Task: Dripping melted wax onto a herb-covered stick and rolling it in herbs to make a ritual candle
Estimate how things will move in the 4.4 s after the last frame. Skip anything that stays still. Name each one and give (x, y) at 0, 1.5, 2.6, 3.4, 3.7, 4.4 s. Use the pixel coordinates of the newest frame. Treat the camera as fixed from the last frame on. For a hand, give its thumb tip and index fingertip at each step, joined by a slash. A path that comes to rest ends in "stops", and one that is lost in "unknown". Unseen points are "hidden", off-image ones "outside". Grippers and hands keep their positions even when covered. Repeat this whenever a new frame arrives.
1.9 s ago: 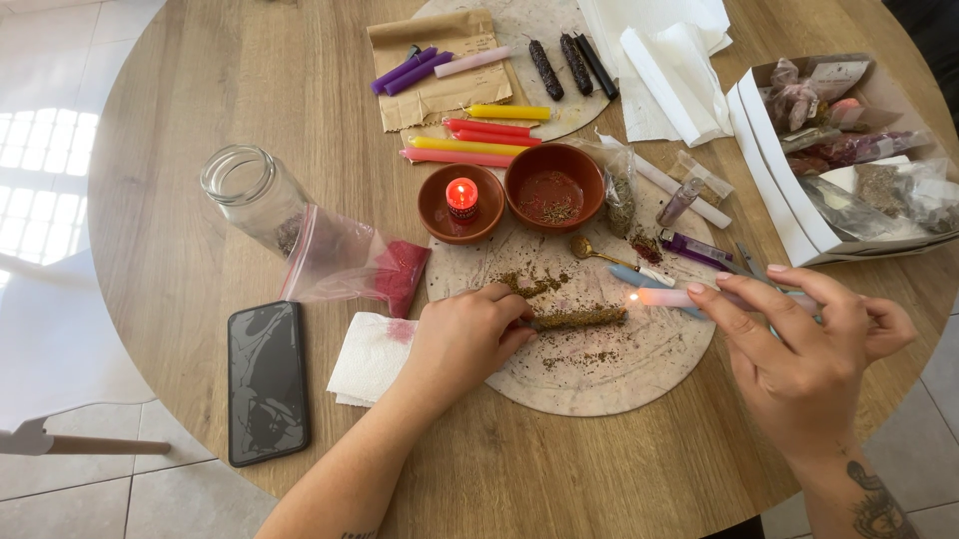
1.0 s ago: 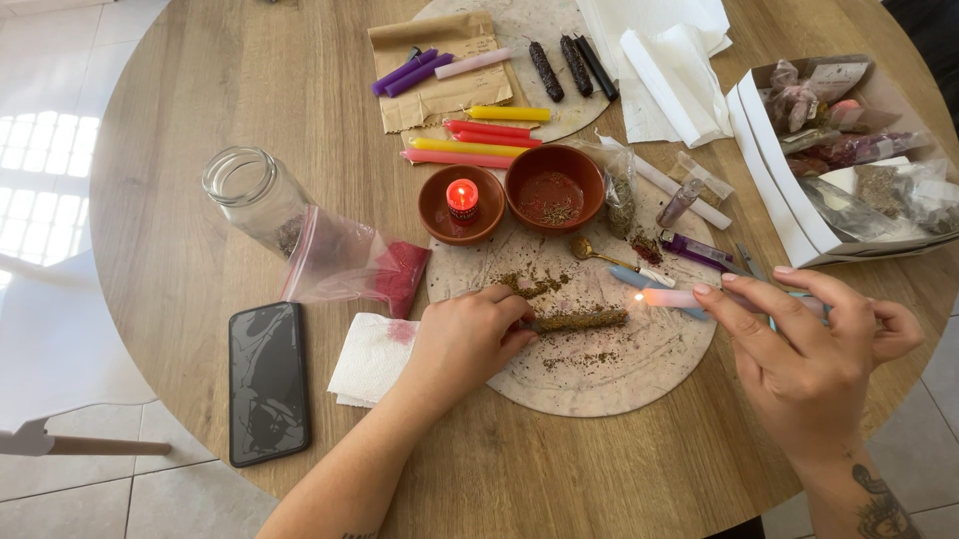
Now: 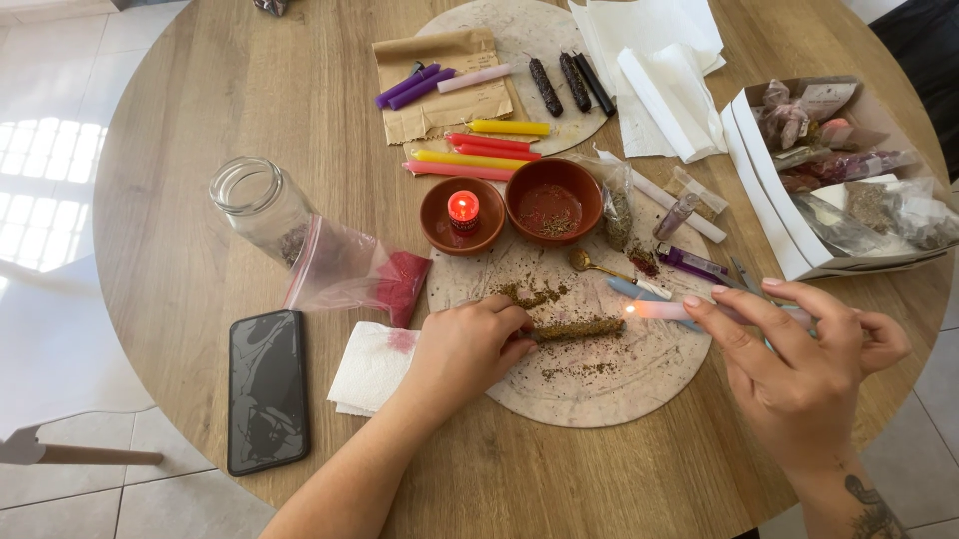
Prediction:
right hand: (719, 306)/(692, 302) (721, 307)/(690, 301) (700, 295)/(683, 298) stops

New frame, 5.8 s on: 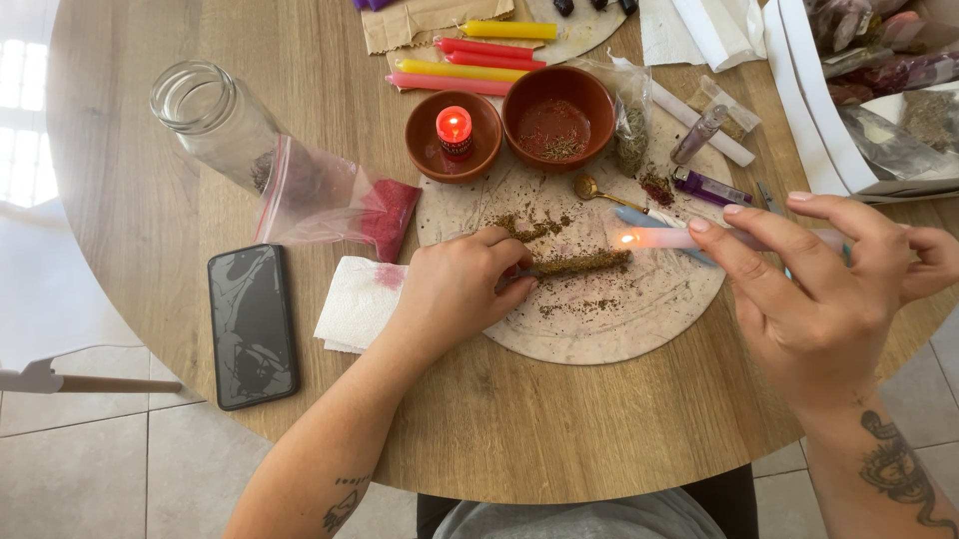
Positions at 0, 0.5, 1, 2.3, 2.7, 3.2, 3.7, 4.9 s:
right hand: (717, 221)/(697, 225) (717, 219)/(697, 225) (738, 218)/(697, 219) (725, 219)/(690, 219) (721, 220)/(688, 220) (716, 218)/(687, 221) (721, 218)/(687, 221) (726, 218)/(683, 221)

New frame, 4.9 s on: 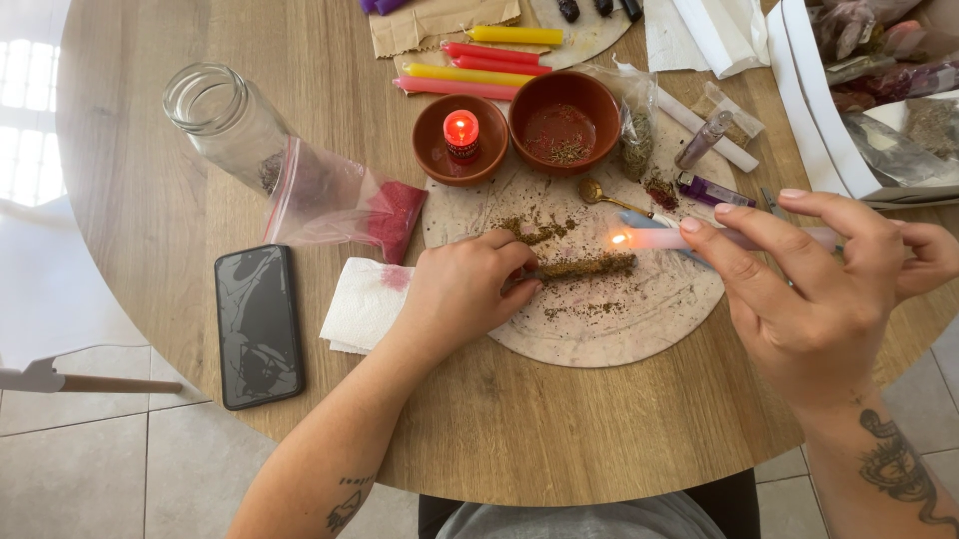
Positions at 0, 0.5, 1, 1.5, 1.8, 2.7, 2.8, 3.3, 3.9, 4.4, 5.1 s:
lit pale pink candle: (721, 238) (719, 238) (718, 237) (715, 238) (716, 238) (718, 237) (717, 238) (715, 237) (715, 235) (710, 233) (694, 235)
right hand: (731, 220)/(689, 223) (725, 222)/(689, 222) (730, 221)/(688, 224) (734, 220)/(685, 222) (732, 220)/(685, 222) (733, 223)/(687, 225) (736, 224)/(684, 226) (732, 222)/(684, 223) (733, 220)/(680, 223) (718, 217)/(676, 220) (695, 221)/(657, 226)

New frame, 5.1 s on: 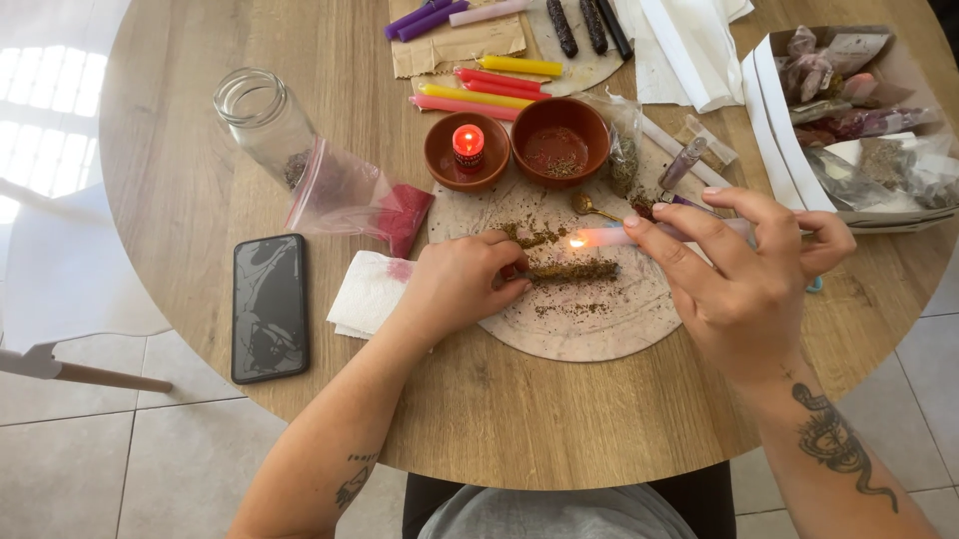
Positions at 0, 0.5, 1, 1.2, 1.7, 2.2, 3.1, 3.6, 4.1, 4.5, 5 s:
lit pale pink candle: (664, 232) (661, 232) (659, 233) (658, 233) (664, 231) (674, 233) (678, 229) (678, 224) (684, 225) (671, 247) (663, 239)
right hand: (665, 220)/(633, 223) (667, 218)/(632, 222) (662, 217)/(633, 220) (668, 217)/(630, 219) (669, 218)/(637, 221) (676, 218)/(648, 223) (670, 224)/(672, 212) (681, 239)/(682, 224) (678, 242)/(690, 224) (650, 251)/(653, 233) (662, 230)/(632, 232)

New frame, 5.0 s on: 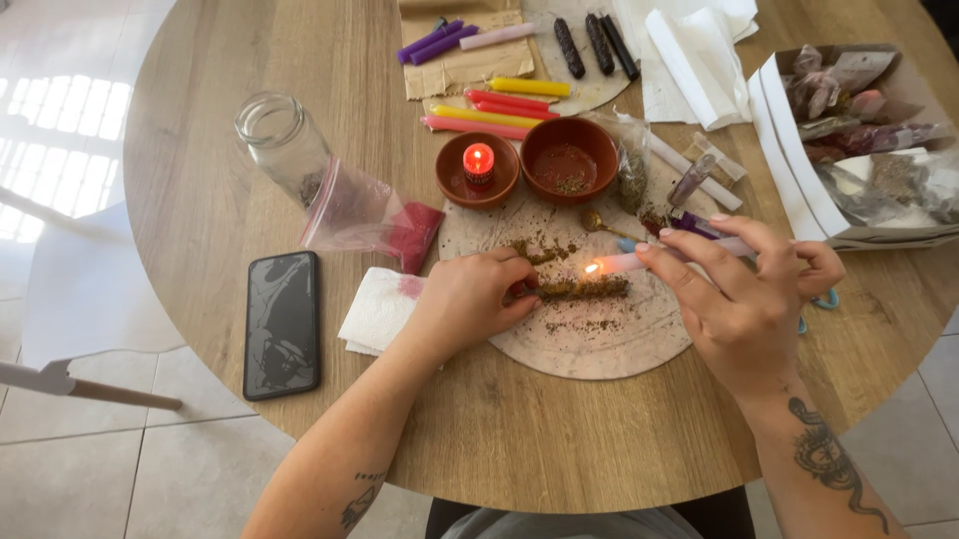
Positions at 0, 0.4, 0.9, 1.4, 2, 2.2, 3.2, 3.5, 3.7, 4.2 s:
right hand: (671, 246)/(642, 248) (656, 250)/(639, 250) (651, 248)/(638, 250) (653, 243)/(643, 244) (653, 245)/(637, 243) (653, 243)/(638, 245) (638, 241)/(628, 242) (643, 236)/(629, 241) (639, 234)/(631, 240) (648, 231)/(628, 240)

